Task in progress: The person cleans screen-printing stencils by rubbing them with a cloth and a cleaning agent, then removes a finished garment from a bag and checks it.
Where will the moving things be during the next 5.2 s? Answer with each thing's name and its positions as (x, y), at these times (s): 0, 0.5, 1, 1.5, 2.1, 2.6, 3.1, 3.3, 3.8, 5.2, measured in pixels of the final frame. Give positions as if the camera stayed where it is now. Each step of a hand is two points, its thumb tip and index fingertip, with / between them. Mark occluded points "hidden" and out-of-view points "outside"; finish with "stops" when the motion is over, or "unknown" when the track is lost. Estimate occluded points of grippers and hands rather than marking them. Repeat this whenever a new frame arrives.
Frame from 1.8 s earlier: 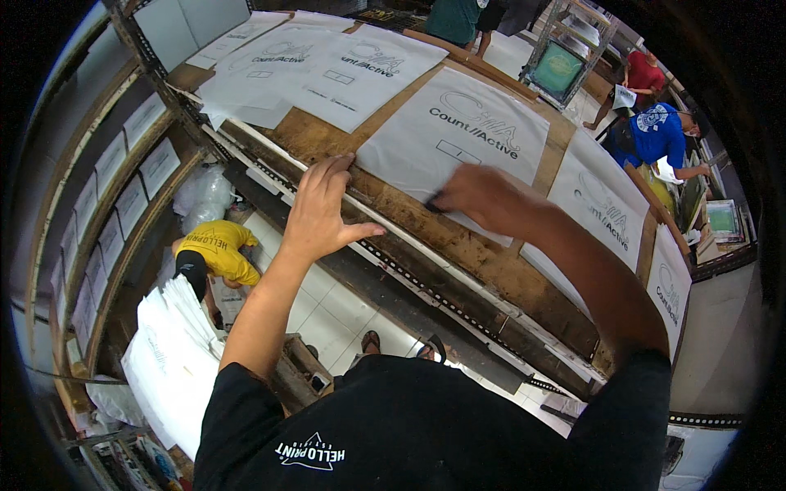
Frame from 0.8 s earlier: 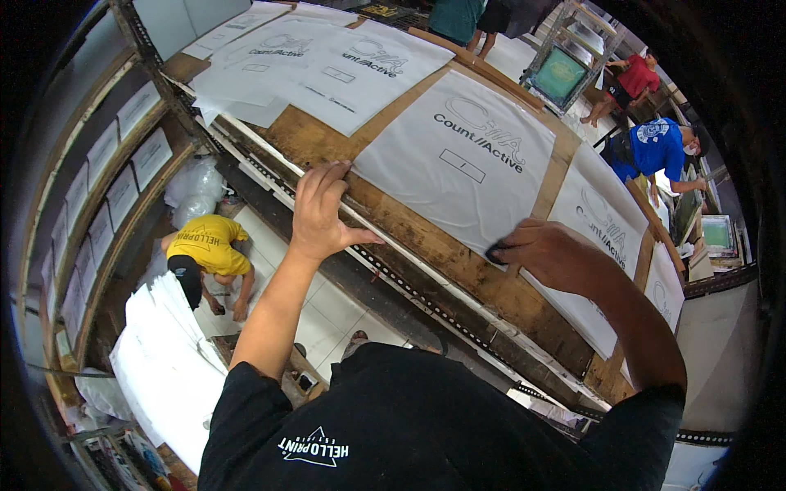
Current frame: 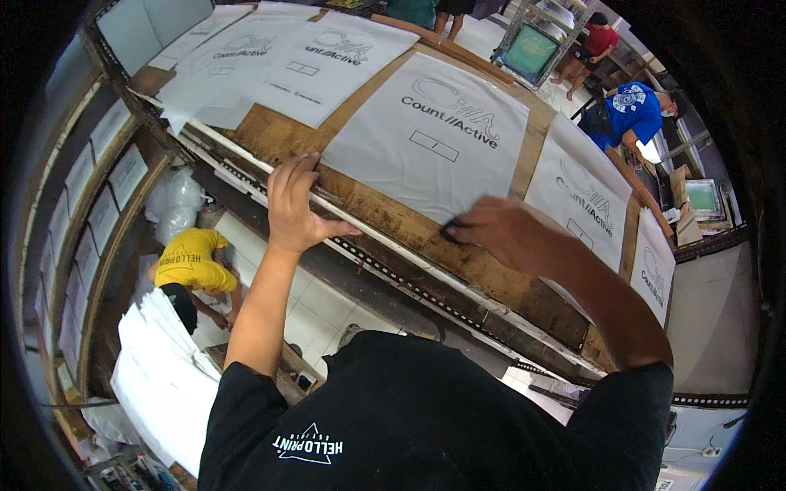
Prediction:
black cleaning cloth: (452, 231) (377, 156) (451, 212) (524, 332) (543, 329) (555, 334) (564, 332) (565, 330) (566, 318) (552, 319)
white printed plastic bag: (436, 139) (436, 139) (436, 139) (423, 139) (343, 83) (221, 75) stops
left hand: (361, 228)/(315, 171) (348, 234)/(310, 169) (345, 199)/(310, 160) (390, 110)/(368, 93) (309, 42)/(297, 36) (202, 49)/(198, 40) (208, 39)/(202, 40) (168, 96)/(166, 97) (253, 143)/(227, 112) (215, 91)/(213, 96)
right hand: (476, 240)/(450, 233) (402, 158)/(384, 155) (474, 219)/(453, 213) (535, 345)/(536, 330) (541, 338)/(546, 323) (555, 341)/(561, 330) (567, 338)/(575, 326) (566, 337)/(570, 326) (564, 323)/(574, 318) (554, 327)/(559, 313)

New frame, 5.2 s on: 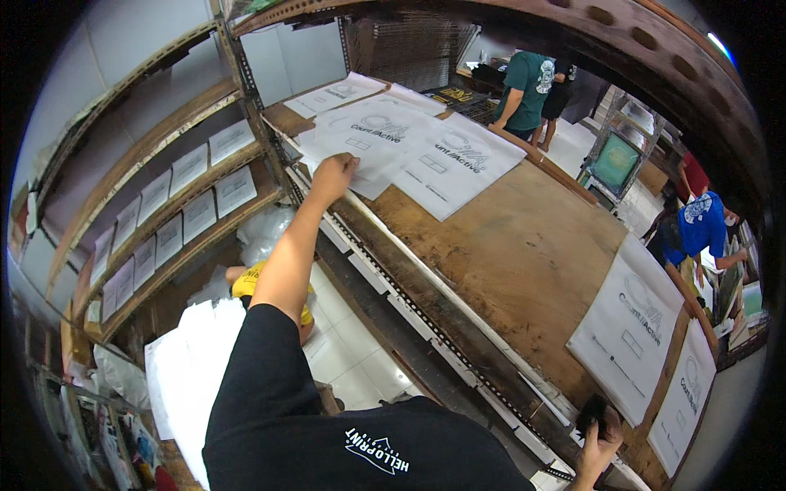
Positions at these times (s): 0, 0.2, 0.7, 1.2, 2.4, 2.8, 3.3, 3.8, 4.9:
black cleaning cloth: (593, 415) (591, 414) (587, 418) (585, 422) (599, 343) (501, 342) (345, 364) (340, 370) (367, 401)
white printed plastic bag: (365, 144) (392, 138) (509, 229) (539, 253) (497, 257) stops
translucent plastic solvent bottle: hidden hidden hidden hidden (258, 444) (258, 444) (258, 444) (263, 440) (339, 426)
left hand: (356, 159)/(352, 163) (382, 132)/(374, 134) (551, 293)/(544, 278) (492, 328)/(472, 268) (539, 298)/(540, 283) (533, 320)/(534, 295) (286, 459)/(268, 466) (271, 446)/(249, 448) (354, 440)/(315, 408)
right hand: (594, 421)/(600, 411) (592, 420)/(597, 411) (586, 427)/(593, 414) (586, 429)/(592, 417) (605, 357)/(612, 325) (513, 359)/(510, 318) (352, 362)/(338, 347) (347, 366)/(332, 356) (374, 401)/(367, 392)

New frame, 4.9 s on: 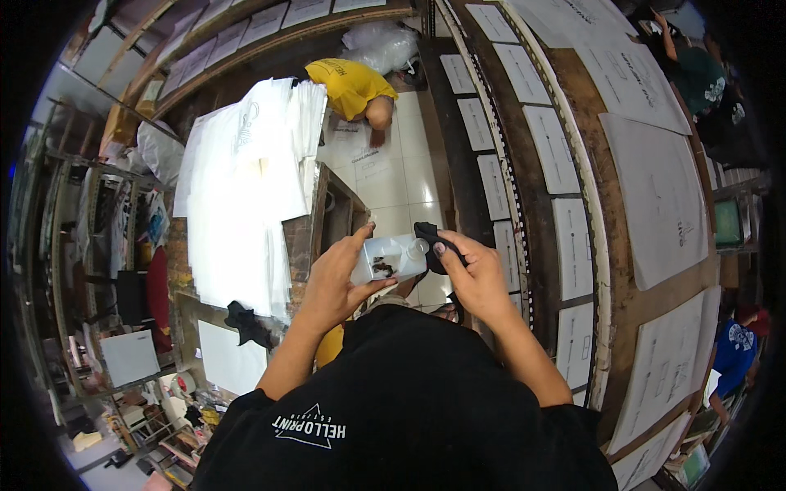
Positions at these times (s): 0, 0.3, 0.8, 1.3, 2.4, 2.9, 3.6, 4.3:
black cleaning cloth: (432, 245) (434, 252) (430, 258) (425, 260) (398, 266) (414, 250) (472, 294) (662, 219)
translucent plastic solvent bottle: (388, 259) (385, 258) (357, 257) (345, 261) (312, 274) (354, 257) (282, 248) (283, 235)
left hand: (393, 283)/(372, 224) (384, 282)/(372, 220) (365, 274)/(386, 213) (357, 275)/(385, 219) (343, 278)/(358, 232) (353, 274)/(330, 245) (278, 254)/(259, 252) (567, 242)/(579, 165)
right hand: (441, 250)/(438, 235) (444, 248)/(435, 236) (448, 248)/(432, 245) (440, 251)/(426, 248) (407, 251)/(394, 252) (425, 238)/(412, 235) (489, 288)/(480, 269) (670, 229)/(672, 207)

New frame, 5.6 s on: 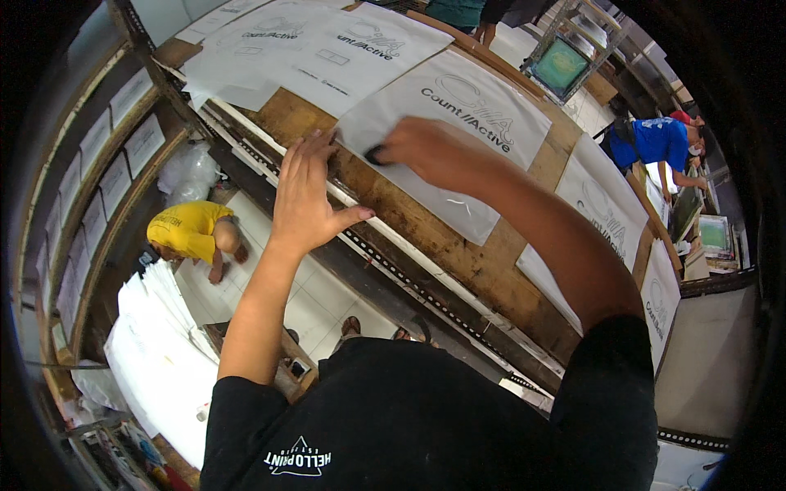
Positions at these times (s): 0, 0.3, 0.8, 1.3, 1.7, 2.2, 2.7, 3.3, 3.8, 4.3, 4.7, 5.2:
black cleaning cloth: (377, 155) (486, 226) (349, 127) (470, 210) (343, 121) (493, 225) (331, 129) (443, 207) (406, 131) (386, 144) (495, 233) (350, 130)
right hand: (409, 164)/(386, 160) (508, 228)/(487, 223) (378, 134)/(359, 132) (498, 208)/(477, 204) (369, 120)/(351, 119) (513, 227)/(491, 221) (358, 126)/(339, 124) (467, 219)/(445, 214) (433, 132)/(412, 126) (409, 141)/(394, 142) (518, 235)/(498, 234) (370, 126)/(353, 125)

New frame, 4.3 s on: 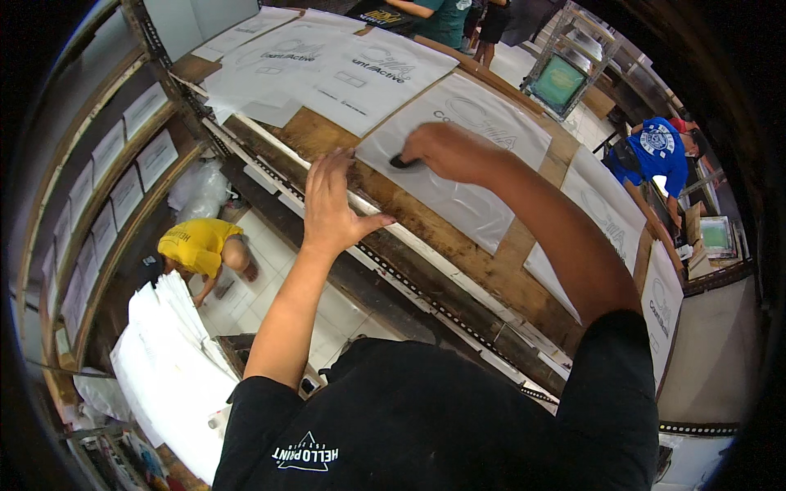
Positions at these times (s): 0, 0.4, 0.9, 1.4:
black cleaning cloth: (402, 161) (502, 239) (369, 148) (479, 247)
right hand: (422, 159)/(408, 159) (524, 241)/(506, 240) (387, 145)/(372, 143) (500, 252)/(482, 249)

